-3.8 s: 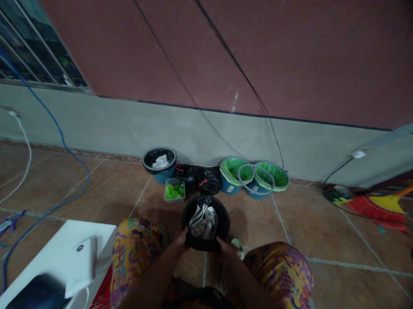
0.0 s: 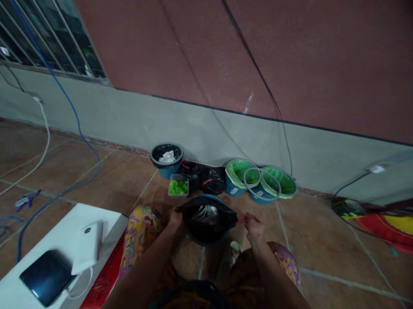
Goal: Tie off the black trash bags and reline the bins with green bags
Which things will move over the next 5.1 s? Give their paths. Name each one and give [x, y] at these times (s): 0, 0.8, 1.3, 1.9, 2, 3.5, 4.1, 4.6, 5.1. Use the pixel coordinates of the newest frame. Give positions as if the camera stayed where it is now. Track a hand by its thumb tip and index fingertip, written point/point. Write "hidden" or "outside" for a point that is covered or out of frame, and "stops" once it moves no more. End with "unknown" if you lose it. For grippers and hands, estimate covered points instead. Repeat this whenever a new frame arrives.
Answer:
black trash bag with red drawstring: [208, 215] [210, 220] [212, 226] [208, 225] [209, 223] [209, 218] [208, 219] stops
left hand: [183, 212]/[182, 211] [203, 200]/[204, 196] [212, 203]/[216, 204] [212, 196]/[218, 196] [211, 192]/[218, 190] [218, 200]/[214, 210] [212, 199]/[214, 203] [211, 204]/[215, 205] [213, 203]/[215, 202]

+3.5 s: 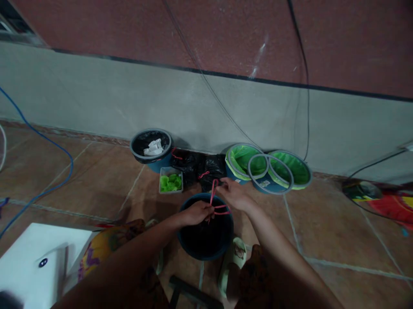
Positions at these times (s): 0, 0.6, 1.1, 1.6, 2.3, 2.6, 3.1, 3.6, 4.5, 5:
left hand: [216, 208]/[212, 221] [208, 204]/[211, 210] [207, 211]/[212, 213] [211, 211]/[213, 208] [208, 205]/[208, 207] [205, 202]/[204, 208] [192, 213]/[192, 212] [212, 205]/[209, 214] [210, 214]/[210, 218] [207, 210]/[209, 211]
right hand: [216, 188]/[216, 184] [216, 221]/[219, 226] [213, 208]/[210, 209] unknown

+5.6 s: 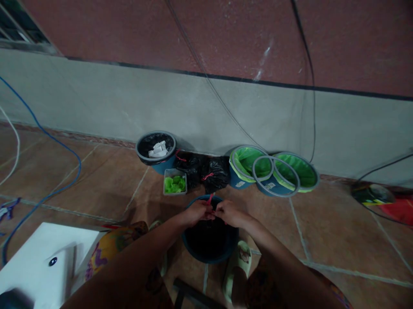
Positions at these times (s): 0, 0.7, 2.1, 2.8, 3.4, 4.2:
black trash bag with red drawstring: [210, 235] [210, 237] [210, 233] [204, 234] [200, 218] [200, 160]
left hand: [217, 209]/[215, 210] [211, 213]/[217, 214] [206, 218]/[203, 216] [201, 223]/[203, 213] [209, 197]/[211, 179] [204, 184]/[201, 171]
right hand: [216, 213]/[216, 219] [215, 213]/[210, 212] [222, 214]/[218, 206] [208, 218]/[204, 222] [211, 182]/[214, 183] [214, 152]/[214, 150]

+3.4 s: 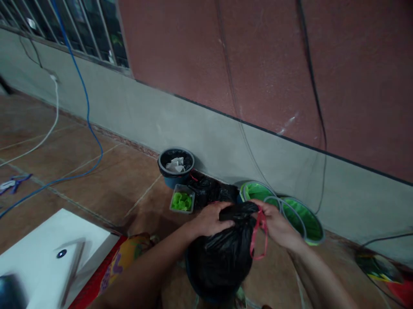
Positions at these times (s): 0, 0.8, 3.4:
black trash bag with red drawstring: [227, 245] [218, 185] [200, 169]
green bin liner bag: hidden [189, 194] [196, 174]
left hand: [233, 226]/[235, 208] [222, 210]/[220, 196] [180, 203]/[183, 204]
right hand: [244, 213]/[243, 214] [230, 180]/[229, 178] [209, 172]/[204, 169]

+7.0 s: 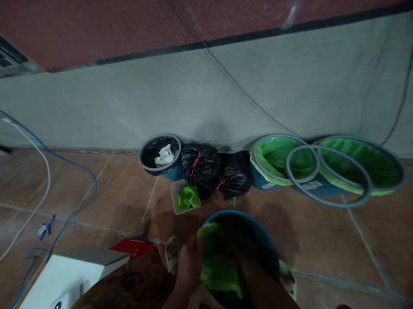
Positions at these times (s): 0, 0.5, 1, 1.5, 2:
green bin liner bag: [219, 262] [220, 259] [217, 259] [229, 260] [230, 254]
left hand: [200, 237]/[204, 241] [203, 241]/[206, 241] [196, 239]/[201, 237] [199, 232]/[198, 232] [198, 230]/[197, 230]

